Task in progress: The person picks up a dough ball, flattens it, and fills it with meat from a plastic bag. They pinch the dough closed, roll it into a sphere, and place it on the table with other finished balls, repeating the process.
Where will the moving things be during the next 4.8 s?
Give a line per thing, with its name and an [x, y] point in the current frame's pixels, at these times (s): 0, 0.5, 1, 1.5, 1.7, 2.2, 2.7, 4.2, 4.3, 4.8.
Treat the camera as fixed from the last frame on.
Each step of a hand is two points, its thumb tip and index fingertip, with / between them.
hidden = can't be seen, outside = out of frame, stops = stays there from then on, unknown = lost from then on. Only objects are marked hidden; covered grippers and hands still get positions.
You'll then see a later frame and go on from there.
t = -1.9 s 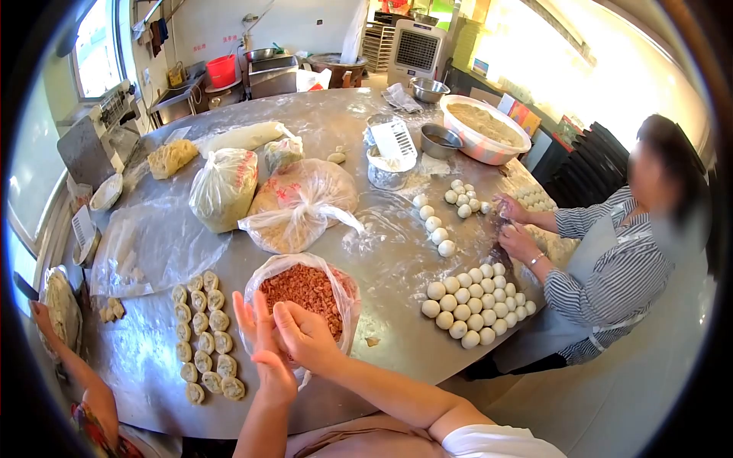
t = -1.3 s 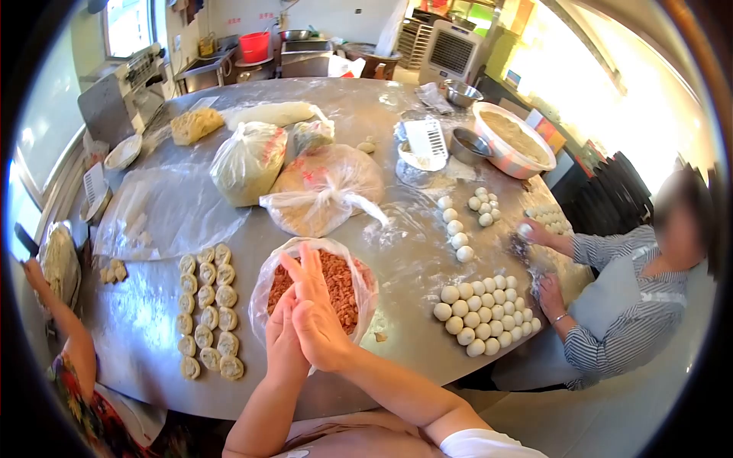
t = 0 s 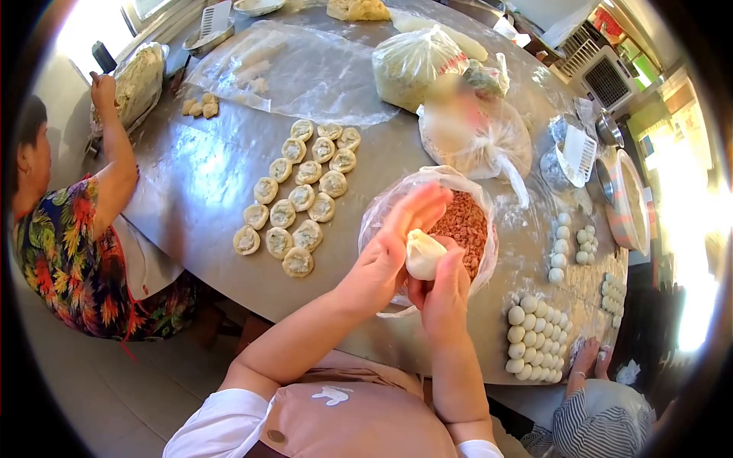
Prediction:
white filled dough ball: [423, 255] [417, 271] [501, 276] [543, 277] [571, 290] [556, 287] stops
round filled dough piece: [246, 240] [246, 240] [246, 240] [246, 240] [246, 240] [246, 240] [246, 240] [408, 243] [415, 242] [422, 240]
left hand: [404, 218]/[452, 223] [411, 237]/[446, 227] [415, 239]/[440, 250] [428, 243]/[438, 230] [376, 234]/[388, 228] [339, 264]/[349, 263] [242, 234]/[242, 223] [415, 237]/[424, 233] [419, 228]/[428, 226] [419, 216]/[436, 215]
right hand: [466, 247]/[415, 241] [455, 256]/[407, 251] [428, 258]/[410, 247] [527, 274]/[535, 272] [560, 282]/[569, 290] [544, 282]/[555, 290] [581, 257]/[582, 251] [442, 245]/[448, 235] [449, 238]/[454, 228] [438, 244]/[434, 217]

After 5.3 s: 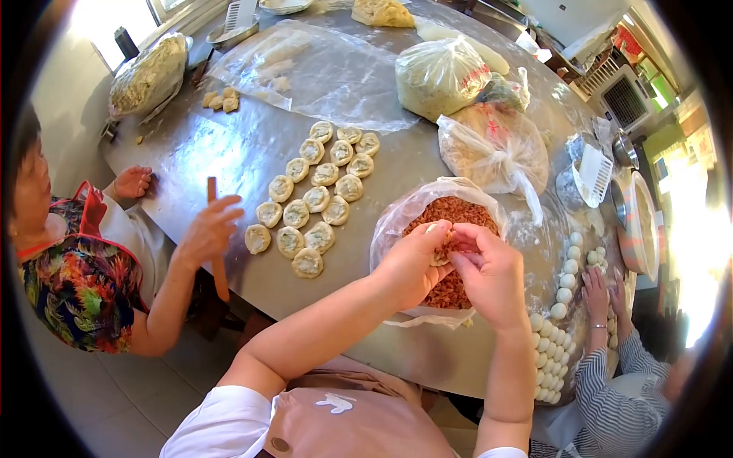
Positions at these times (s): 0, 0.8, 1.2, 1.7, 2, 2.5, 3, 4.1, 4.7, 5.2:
round filled dough piece: [441, 247] [443, 255] [443, 253] [444, 252] [456, 267] [462, 286] [486, 266] hidden [445, 290] [438, 281]
left hand: [439, 226]/[453, 225] [446, 237]/[456, 233] [448, 237]/[457, 233] [446, 236]/[460, 232] [462, 255]/[475, 253] [471, 261]/[485, 253] [480, 273]/[492, 245] [475, 249]/[488, 261] [447, 260]/[475, 264] [449, 263]/[468, 276]
right hand: [458, 253]/[457, 227] [455, 262]/[463, 245] [462, 263]/[465, 248] [457, 270]/[481, 237] [425, 287]/[467, 234] [489, 269]/[469, 246] [534, 258]/[504, 224] [543, 292]/[529, 218] [484, 285]/[443, 255] [466, 299]/[440, 270]

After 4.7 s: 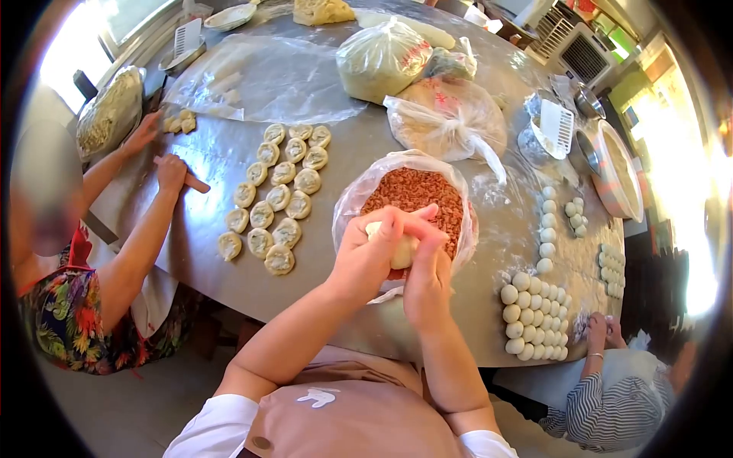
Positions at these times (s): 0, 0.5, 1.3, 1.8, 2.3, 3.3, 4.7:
round filled dough piece: [396, 246] [388, 238] [417, 238] [432, 239] [550, 192] [542, 192] [542, 195]
left hand: [390, 215]/[427, 219] [393, 217]/[423, 232] [368, 205]/[410, 236] [404, 221]/[430, 201] [315, 173]/[330, 171] [284, 186]/[300, 184] [341, 261]/[352, 235]
right hand: [435, 234]/[394, 217] [415, 248]/[393, 231] [409, 246]/[385, 226] [445, 227]/[429, 225] [544, 194]/[555, 186] [546, 197]/[546, 191] [155, 252]/[161, 245]

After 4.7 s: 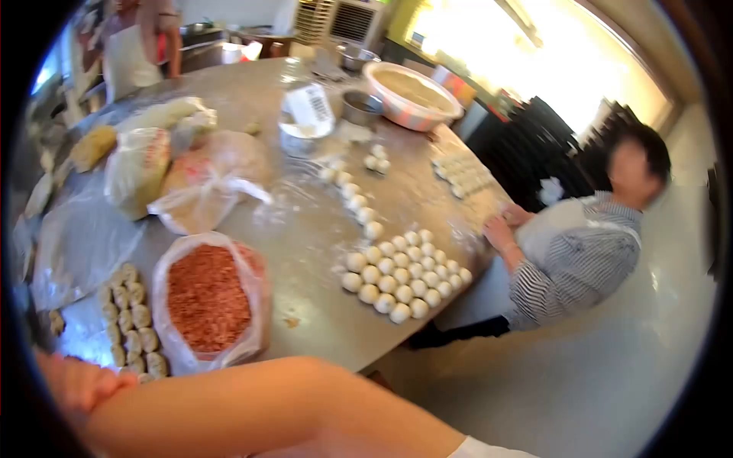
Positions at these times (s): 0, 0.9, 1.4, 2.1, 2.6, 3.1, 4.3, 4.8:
round filled dough piece: hidden [137, 399] [124, 402] [192, 321] [188, 319] [171, 305] [181, 307] [183, 308]
left hand: [141, 376]/[140, 354] [140, 401]/[132, 403] [115, 396]/[112, 384] [174, 307]/[184, 297] [170, 294]/[179, 280] [168, 291]/[175, 279] [185, 298]/[185, 288] [175, 297]/[182, 287]
right hand: [90, 429]/[87, 422] [189, 335]/[184, 307] [195, 330]/[192, 310] [182, 302]/[181, 285] [172, 307]/[161, 292] [172, 306]/[159, 291] [188, 309]/[173, 286] [193, 307]/[186, 293]

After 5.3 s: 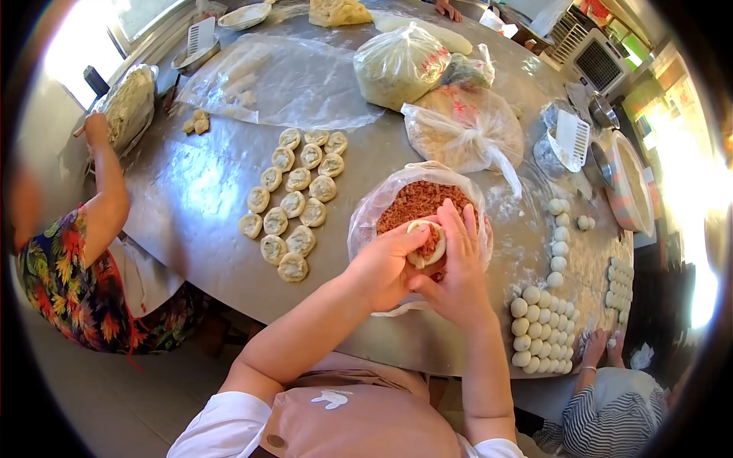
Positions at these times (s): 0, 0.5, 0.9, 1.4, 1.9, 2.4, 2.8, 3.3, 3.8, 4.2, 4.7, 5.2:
round filled dough piece: [425, 243] [422, 244] hidden hidden hidden [413, 247] [411, 249] [398, 241] [433, 244] [430, 252] [530, 231] [558, 216]
left hand: [429, 226]/[448, 218] [433, 242]/[450, 227] [429, 244]/[441, 230] [447, 253]/[457, 234] [434, 227]/[449, 212] [391, 187]/[412, 227] [419, 223]/[443, 233] [420, 225]/[444, 239] [403, 216]/[441, 185] [405, 220]/[449, 230] [404, 217]/[432, 199] [393, 209]/[401, 208]
right hand: [411, 271]/[445, 214] [439, 240]/[426, 236] [431, 236]/[428, 230] [475, 224]/[435, 205] [456, 223]/[455, 187] [461, 247]/[461, 195] [448, 245]/[410, 228] [454, 249]/[424, 226] [477, 235]/[419, 248] [467, 239]/[418, 235] [522, 223]/[527, 223] [551, 217]/[564, 214]

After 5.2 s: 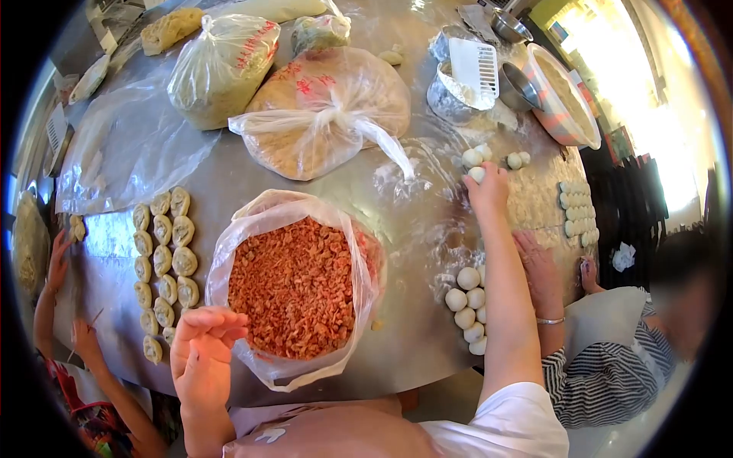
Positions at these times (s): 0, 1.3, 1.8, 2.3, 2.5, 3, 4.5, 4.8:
round filled dough piece: [476, 174] [492, 226] hidden hidden hidden hidden hidden hidden
round filled dough piece: [152, 349] [152, 349] [152, 349] [152, 349] [152, 349] [152, 349] [158, 386] [202, 397]
left hand: [194, 347]/[216, 319] [327, 383]/[329, 360] [470, 409]/[504, 379] [462, 415]/[483, 390] [476, 419]/[493, 391] [133, 354]/[122, 344] [149, 383]/[149, 365] [198, 399]/[207, 390]
right hand: [468, 177]/[485, 167] [379, 293]/[384, 261] [574, 341]/[523, 352] [412, 286]/[410, 263] [422, 293]/[423, 267] [310, 280]/[309, 235] [242, 316]/[236, 277] [281, 337]/[270, 306]

